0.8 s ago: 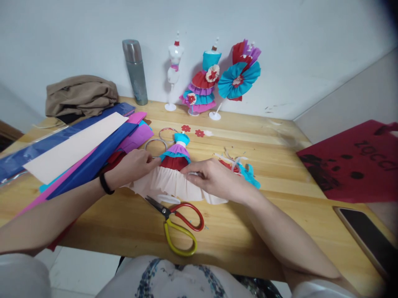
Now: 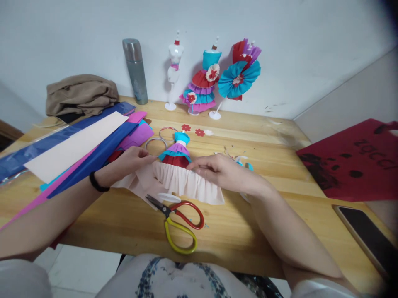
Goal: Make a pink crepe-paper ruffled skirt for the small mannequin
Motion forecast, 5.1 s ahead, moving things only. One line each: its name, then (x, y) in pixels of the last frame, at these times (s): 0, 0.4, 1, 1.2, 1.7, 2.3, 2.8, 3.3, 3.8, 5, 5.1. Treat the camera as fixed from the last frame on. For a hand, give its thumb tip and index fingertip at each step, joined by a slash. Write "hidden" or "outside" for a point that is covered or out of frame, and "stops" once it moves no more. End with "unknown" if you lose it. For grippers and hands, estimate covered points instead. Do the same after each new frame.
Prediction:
pale pink pleated crepe-paper strip: (183, 180) (187, 178) (187, 177) (187, 178) (177, 173) (180, 174) (180, 169) (180, 172) (179, 170) stops
left hand: (159, 157)/(146, 165) (162, 156)/(147, 162) (159, 159)/(158, 156) (157, 162)/(155, 163) (159, 160)/(159, 165) (165, 161)/(160, 163) (164, 161)/(158, 162) (162, 158)/(155, 160) (164, 158)/(160, 161) (164, 157)/(164, 159) (164, 157)/(165, 158)
right hand: (196, 171)/(187, 174) (198, 165)/(186, 164) (201, 167)/(190, 165) (200, 168)/(191, 170) (192, 167)/(186, 169) (196, 164)/(181, 152) (199, 161)/(186, 160) (197, 165)/(186, 166) (197, 163)/(187, 164) (194, 160)/(188, 162) (196, 158)/(188, 161)

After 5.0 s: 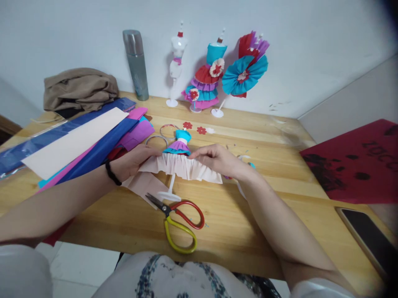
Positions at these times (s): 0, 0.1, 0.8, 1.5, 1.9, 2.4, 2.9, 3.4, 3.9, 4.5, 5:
pale pink pleated crepe-paper strip: (180, 166) (180, 166) (179, 164) (180, 166) (187, 174) (185, 188) (188, 190) (181, 206) stops
thin roll of tape: hidden hidden hidden hidden hidden (203, 174) hidden hidden hidden (200, 204) (201, 201)
left hand: (164, 155)/(165, 157) (165, 155)/(165, 157) (165, 152)/(163, 157) (167, 154)/(159, 158) (160, 160)/(155, 165) (151, 153)/(151, 160) (152, 165)/(150, 163) (154, 181)/(148, 189) (151, 172)/(152, 179) (158, 157)/(160, 156) (174, 151)/(173, 150)
right hand: (196, 159)/(189, 161) (197, 157)/(189, 159) (196, 155)/(191, 161) (197, 158)/(191, 163) (199, 170)/(193, 168) (195, 185)/(186, 182) (197, 179)/(189, 177) (196, 199)/(191, 198) (196, 202)/(187, 197) (200, 189)/(195, 190) (182, 151)/(179, 148)

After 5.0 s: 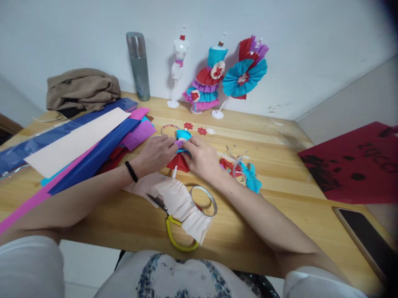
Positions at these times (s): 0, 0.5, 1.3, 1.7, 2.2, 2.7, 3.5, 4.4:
pale pink pleated crepe-paper strip: (180, 204) (180, 204) (180, 204) (180, 204) (180, 204) (180, 204) (186, 203) (184, 167)
left hand: (175, 151)/(174, 149) (172, 147)/(173, 148) (174, 143)/(174, 146) (171, 141)/(174, 142) (170, 150)/(177, 144) (177, 167)/(180, 172) (171, 176)/(174, 183) (172, 148)/(179, 148)
right hand: (183, 151)/(180, 148) (185, 148)/(182, 146) (187, 142)/(189, 150) (188, 139)/(187, 145) (189, 139)/(187, 144) (190, 173)/(201, 185) (206, 206)/(216, 217) (201, 161)/(213, 171)

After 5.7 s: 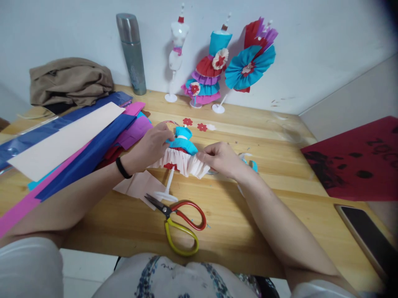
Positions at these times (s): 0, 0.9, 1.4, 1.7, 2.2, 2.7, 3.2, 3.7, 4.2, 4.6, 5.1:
pale pink pleated crepe-paper strip: (182, 162) (184, 161) (183, 163) (184, 163) (184, 163) (180, 162) (184, 162) (187, 164) (187, 164) (189, 163) (191, 163)
left hand: (166, 141)/(172, 145) (162, 143)/(169, 147) (162, 142)/(168, 146) (163, 143)/(168, 146) (163, 141)/(167, 146) (163, 136)/(165, 137) (176, 145)/(182, 142) (165, 149)/(170, 161) (176, 151)/(182, 151) (174, 167)/(188, 150) (176, 163)/(193, 148)

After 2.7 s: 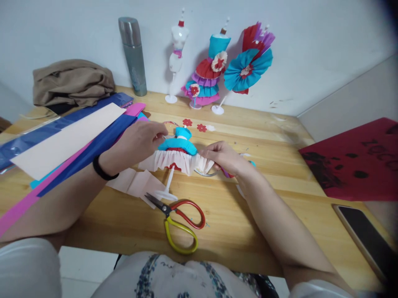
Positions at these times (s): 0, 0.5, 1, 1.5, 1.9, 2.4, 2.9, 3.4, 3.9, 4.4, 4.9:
pale pink pleated crepe-paper strip: (180, 161) (184, 162) (187, 164) (187, 163) (189, 163) (191, 163) (189, 162) (192, 162) (193, 162) stops
left hand: (163, 136)/(165, 137) (177, 145)/(182, 142) (166, 149)/(170, 161) (176, 151)/(182, 151) (174, 166)/(188, 150) (176, 162)/(192, 148) (173, 160)/(190, 145) (172, 161)/(190, 141) (175, 156)/(188, 145) (176, 154)/(185, 150) (173, 150)/(181, 151)

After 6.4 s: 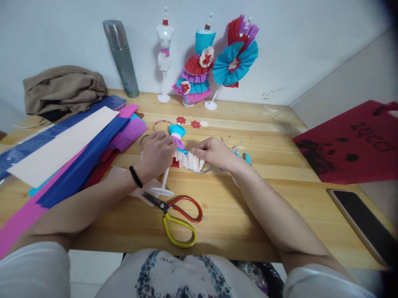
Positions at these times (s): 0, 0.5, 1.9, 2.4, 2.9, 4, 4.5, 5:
pale pink pleated crepe-paper strip: (188, 161) (188, 162) (191, 157) (189, 147) (188, 146) (188, 149) (188, 151) (171, 153)
thin roll of tape: (198, 164) (198, 164) (198, 164) (193, 157) (194, 159) (194, 155) (196, 160) hidden
left hand: (170, 148)/(172, 154) (169, 149)/(173, 153) (175, 150)/(179, 152) (172, 140)/(174, 143) (174, 141)/(175, 144) (170, 143)/(179, 138) (162, 152)/(170, 134) (162, 153)/(163, 140)
right hand: (190, 150)/(206, 157) (192, 151)/(205, 158) (189, 142)/(197, 159) (198, 142)/(193, 139) (198, 144)/(194, 141) (201, 151)/(193, 138) (217, 149)/(204, 143) (173, 159)/(173, 142)

